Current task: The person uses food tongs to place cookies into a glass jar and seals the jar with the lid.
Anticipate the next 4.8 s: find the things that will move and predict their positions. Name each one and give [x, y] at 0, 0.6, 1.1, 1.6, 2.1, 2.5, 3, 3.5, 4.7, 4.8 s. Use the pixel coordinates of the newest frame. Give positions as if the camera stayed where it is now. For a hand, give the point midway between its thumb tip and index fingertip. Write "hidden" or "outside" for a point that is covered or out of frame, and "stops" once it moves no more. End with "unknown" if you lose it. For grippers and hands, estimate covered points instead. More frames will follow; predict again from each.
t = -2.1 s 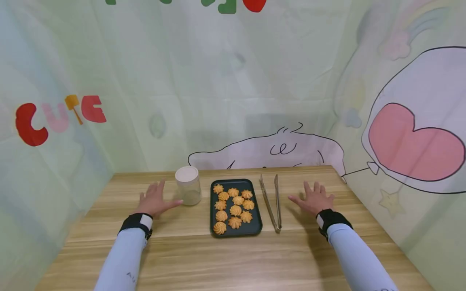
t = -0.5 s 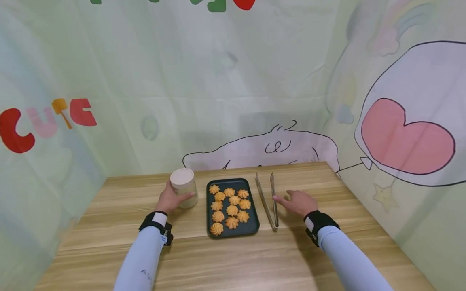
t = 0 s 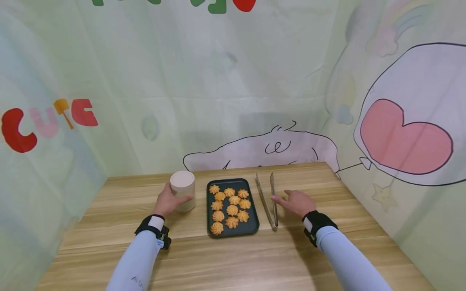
clear glass jar: [184, 195] [183, 199] [193, 202] [205, 211] [215, 223] [219, 228] [221, 236] stops
white round jar lid: [182, 179] [181, 181] [197, 187] [213, 199] [225, 214] [229, 222] [230, 227] [229, 227] [234, 229] [234, 229]
left hand: [188, 187] [188, 189] [202, 196] [214, 208] [225, 221] [229, 231] [231, 236] stops
right hand: [284, 195] [280, 192] [269, 189] [255, 194] [238, 201] [231, 213] [233, 220] [232, 221] [236, 219] [237, 218]

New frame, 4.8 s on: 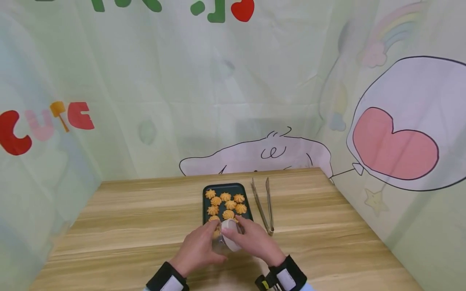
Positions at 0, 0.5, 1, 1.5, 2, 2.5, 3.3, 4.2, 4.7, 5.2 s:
white round jar lid: [230, 233] [229, 233] [230, 232] [231, 232] [231, 232] [231, 232] [233, 233] [232, 231] [236, 232] [265, 217]
right hand: [234, 222] [232, 225] [233, 224] [234, 221] [233, 223] [233, 221] [234, 227] [235, 221] [238, 223] [269, 215]

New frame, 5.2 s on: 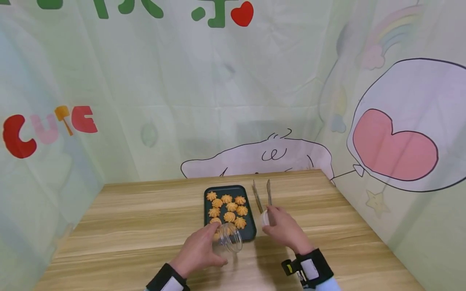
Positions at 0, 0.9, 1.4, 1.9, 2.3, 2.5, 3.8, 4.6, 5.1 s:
clear glass jar: [226, 240] [209, 230] [193, 223] [188, 220] [188, 222] stops
white round jar lid: [266, 218] [294, 225] [294, 225] [294, 226] [295, 227] [295, 227] hidden hidden [306, 229]
left hand: [230, 242] [217, 231] [200, 216] [195, 213] [194, 216] [195, 217] [189, 215] [184, 203] [187, 206]
right hand: [270, 216] [301, 221] [301, 222] [302, 223] [302, 225] [302, 225] [297, 217] [285, 204] [273, 207]

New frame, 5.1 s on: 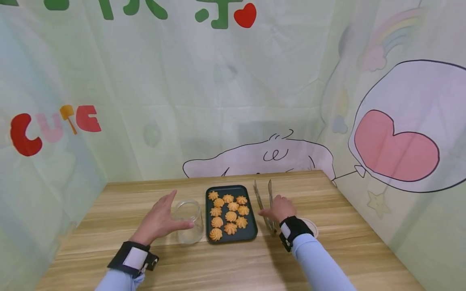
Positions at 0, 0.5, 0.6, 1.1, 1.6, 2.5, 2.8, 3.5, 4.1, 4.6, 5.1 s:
metal food tongs: [266, 206] [266, 205] [265, 205] [269, 203] [270, 194] [258, 189] [256, 189] [252, 192] [245, 197] [243, 201] [242, 202]
right hand: [274, 207] [270, 217] [270, 218] [279, 212] [281, 205] [269, 200] [267, 200] [263, 201] [257, 206] [254, 209] [252, 211]

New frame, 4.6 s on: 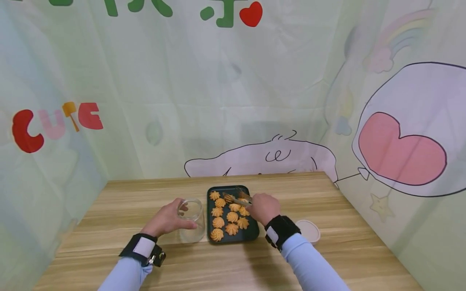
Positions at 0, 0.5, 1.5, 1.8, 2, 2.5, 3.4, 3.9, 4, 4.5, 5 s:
metal food tongs: [245, 202] [244, 203] [247, 197] [244, 191] [238, 191] [221, 196] [211, 209] [224, 195] [229, 192] [249, 190] [256, 200]
golden swirl cookie: [229, 199] [230, 198] [232, 191] [228, 181] [222, 181] [202, 188] [193, 229] stops
right hand: [256, 210] [254, 212] [258, 206] [257, 203] [252, 203] [239, 208] [230, 217] [240, 206] [245, 204] [262, 202] [269, 211]

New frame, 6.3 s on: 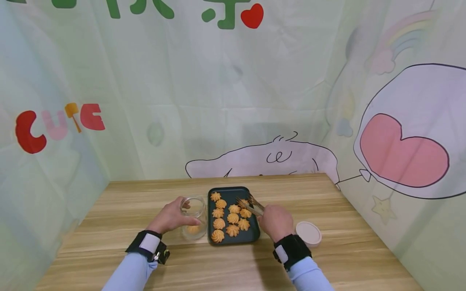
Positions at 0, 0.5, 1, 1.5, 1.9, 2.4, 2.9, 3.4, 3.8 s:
metal food tongs: [256, 209] [256, 208] [256, 205] [251, 197] [243, 193] [231, 192] [220, 197] [213, 205] [212, 207]
golden swirl cookie: [245, 203] [245, 200] [245, 197] [237, 188] [228, 181] [213, 180] [200, 186] [194, 195] [195, 227]
right hand: [268, 219] [266, 217] [267, 216] [263, 209] [256, 205] [245, 200] [235, 206] [230, 212] [229, 214]

